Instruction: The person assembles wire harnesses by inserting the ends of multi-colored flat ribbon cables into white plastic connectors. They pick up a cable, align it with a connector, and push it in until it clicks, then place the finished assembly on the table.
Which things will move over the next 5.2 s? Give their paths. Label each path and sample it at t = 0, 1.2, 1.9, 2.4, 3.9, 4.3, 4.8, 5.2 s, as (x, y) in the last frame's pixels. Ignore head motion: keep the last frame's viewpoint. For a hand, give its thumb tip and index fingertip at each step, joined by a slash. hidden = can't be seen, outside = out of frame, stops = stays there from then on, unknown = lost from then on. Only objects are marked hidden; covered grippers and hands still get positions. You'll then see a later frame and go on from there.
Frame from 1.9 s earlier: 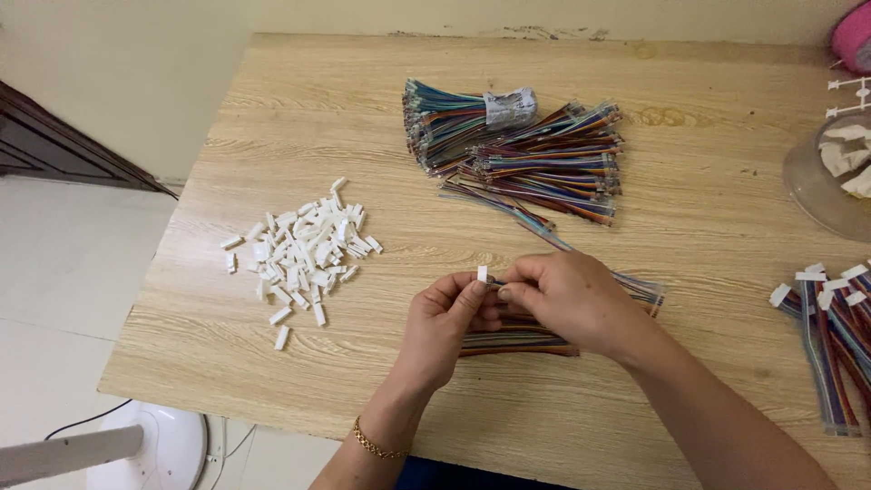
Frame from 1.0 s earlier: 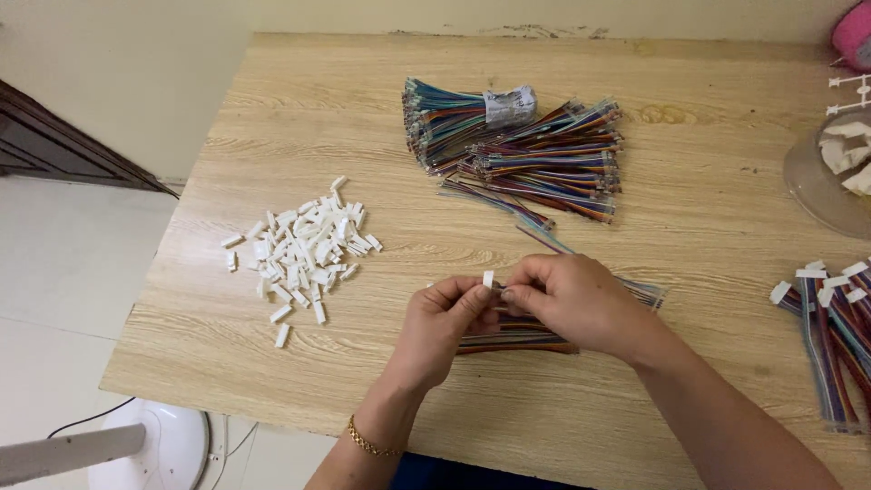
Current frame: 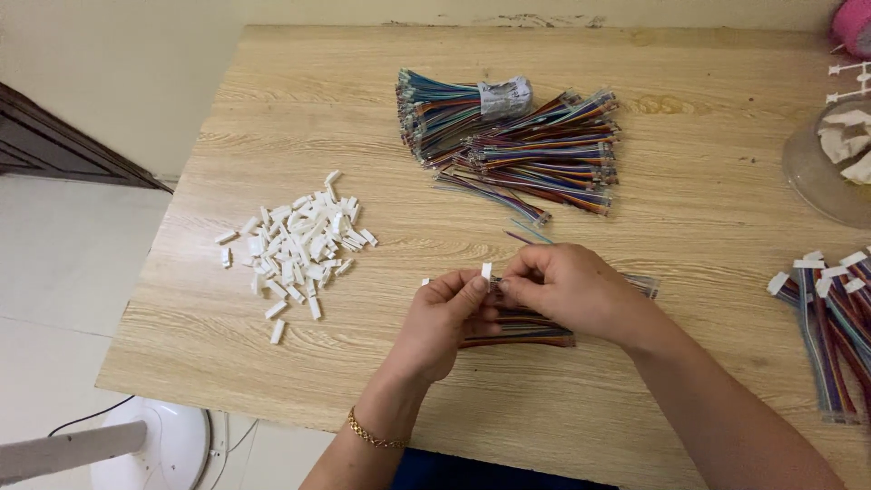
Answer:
left hand: (481, 279)/(494, 286) (474, 275)/(486, 285) (475, 274)/(487, 283) (479, 276)/(490, 283) (481, 274)/(492, 281) (482, 277)/(495, 284) (472, 271)/(484, 267) (473, 274)/(485, 271)

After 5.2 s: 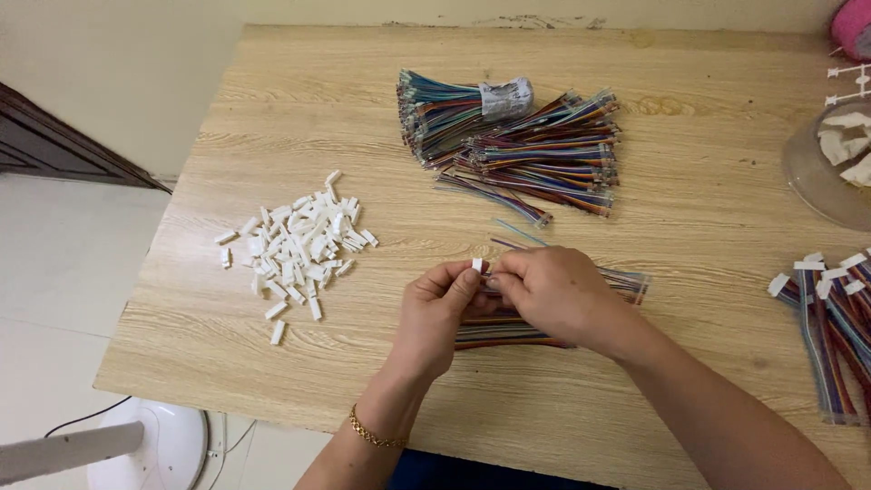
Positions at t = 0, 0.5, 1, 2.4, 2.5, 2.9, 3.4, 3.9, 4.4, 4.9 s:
multi-colored ribbon cable: (563, 279) (545, 279) (499, 255) (513, 254) (512, 254) (549, 268) (555, 276) stops
white plastic connector: (476, 265) (459, 258) (426, 252) hidden hidden hidden hidden hidden hidden hidden
left hand: (472, 273)/(484, 270) (455, 266)/(466, 263) (424, 258)/(431, 252) (451, 239)/(462, 244) (449, 239)/(461, 247) (496, 254)/(504, 264) (497, 259)/(502, 261) (496, 258)/(502, 266) (489, 259)/(499, 263) (472, 253)/(488, 272)
right hand: (490, 281)/(496, 286) (499, 277)/(490, 271) (547, 256)/(546, 267) (561, 259)/(557, 272) (562, 261)/(558, 276) (516, 266)/(509, 248) (516, 267)/(516, 274) (519, 269)/(524, 268) (516, 268)/(521, 271) (519, 275)/(521, 285)

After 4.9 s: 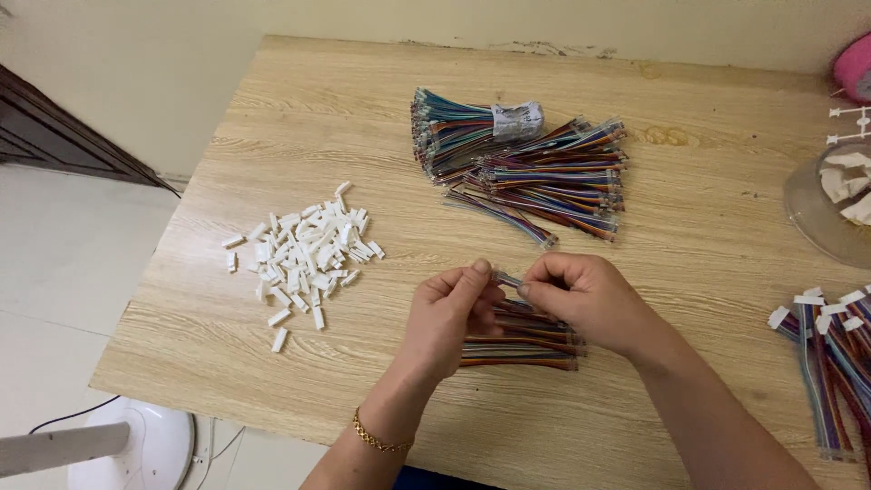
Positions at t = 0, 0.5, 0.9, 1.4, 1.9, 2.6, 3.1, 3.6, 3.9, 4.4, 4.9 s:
white plastic connector: hidden hidden (482, 311) (483, 296) (483, 287) (485, 284) (486, 285) (486, 286) (488, 286) stops
left hand: (480, 265)/(494, 285) (496, 277)/(501, 286) (483, 270)/(488, 268) (481, 283)/(489, 292) (473, 271)/(486, 280) (475, 270)/(483, 286) (477, 272)/(486, 291) (478, 271)/(487, 290) (480, 273)/(488, 295) (485, 277)/(497, 283) (482, 275)/(493, 289)
right hand: (525, 290)/(526, 299) (515, 288)/(508, 287) (514, 281)/(513, 287) (513, 277)/(514, 283) (506, 286)/(512, 292) (507, 284)/(515, 287) (511, 289)/(517, 291) (510, 288)/(517, 289) (510, 287)/(516, 291) (512, 287)/(517, 287) (514, 289)/(522, 284)

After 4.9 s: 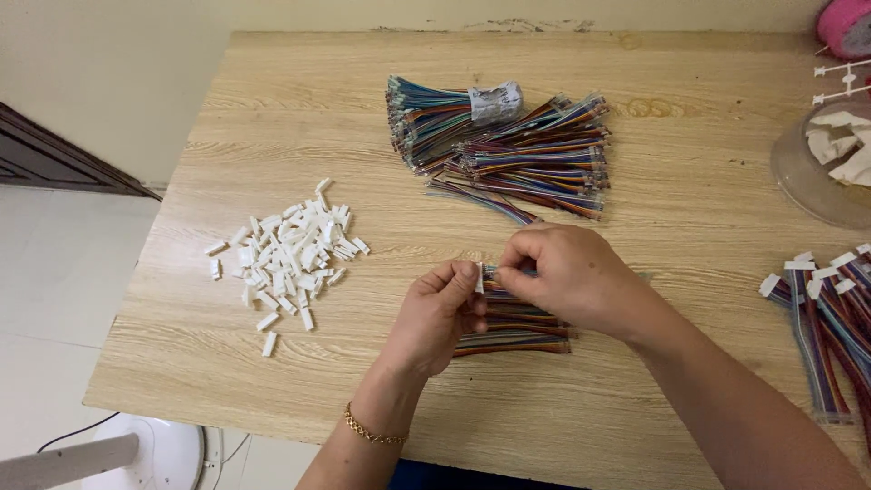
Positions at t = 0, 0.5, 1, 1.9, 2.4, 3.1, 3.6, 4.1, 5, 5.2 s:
multi-colored ribbon cable: (565, 282) (567, 284) (567, 283) (566, 281) (561, 284) (562, 286) (555, 287) (500, 285) (488, 289) (488, 289)
white plastic connector: (479, 278) (483, 283) (482, 282) (479, 271) (478, 271) (481, 281) (475, 282) (434, 301) (415, 295) (415, 295)
multi-colored ribbon cable: hidden hidden hidden hidden hidden hidden hidden (540, 198) (467, 233) (469, 237)
left hand: (468, 265)/(480, 278) (471, 267)/(483, 286) (469, 266)/(481, 286) (478, 270)/(487, 278) (481, 271)/(487, 275) (475, 270)/(484, 283) (469, 275)/(477, 287) (430, 284)/(424, 283) (508, 244)/(519, 259) (504, 243)/(517, 260)
right hand: (499, 277)/(508, 271) (502, 284)/(514, 279) (503, 284)/(514, 282) (498, 280)/(511, 279) (496, 282)/(508, 278) (495, 282)/(504, 287) (481, 283)/(493, 283) (578, 211)/(603, 191) (537, 241)/(534, 226) (539, 242)/(534, 227)

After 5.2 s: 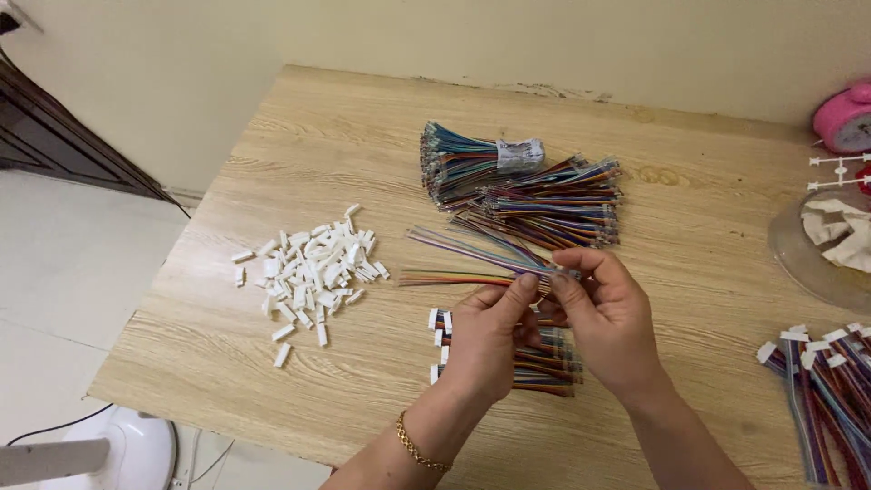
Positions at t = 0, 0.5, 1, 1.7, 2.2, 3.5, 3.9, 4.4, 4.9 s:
multi-colored ribbon cable: (493, 265) (498, 273) (521, 275) (551, 299) (553, 304) stops
left hand: (526, 275)/(535, 292) (512, 274)/(522, 295) (445, 249)/(460, 254) (504, 279)/(512, 295) (514, 287)/(522, 296) (506, 283)/(512, 298) (511, 290)/(517, 299) (510, 286)/(518, 294) (506, 287)/(512, 288)
right hand: (558, 278)/(553, 264) (563, 282)/(562, 258) (590, 280)/(594, 257) (525, 291)/(527, 274) (528, 299)/(519, 293) (525, 294)/(524, 281) (527, 296)/(518, 289) (524, 297)/(517, 296) (527, 295)/(523, 295)

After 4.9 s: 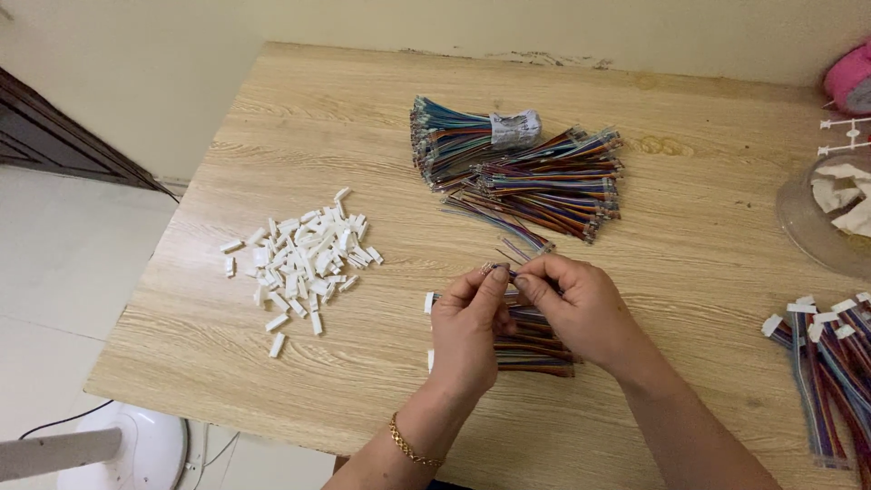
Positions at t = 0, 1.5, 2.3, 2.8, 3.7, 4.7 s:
multi-colored ribbon cable: (554, 294) (553, 295) (565, 297) (557, 297) (573, 298) (584, 301)
white plastic connector: hidden hidden (385, 260) (474, 278) (485, 280) (487, 285)
left hand: (500, 274)/(507, 275) (491, 268)/(500, 276) (385, 264)/(385, 263) (464, 275)/(474, 259) (474, 277)/(485, 263) (480, 285)/(490, 269)
right hand: (522, 281)/(518, 281) (515, 285)/(511, 281) (520, 278)/(516, 286) (514, 288)/(516, 296) (514, 299)/(522, 307) (520, 302)/(526, 304)

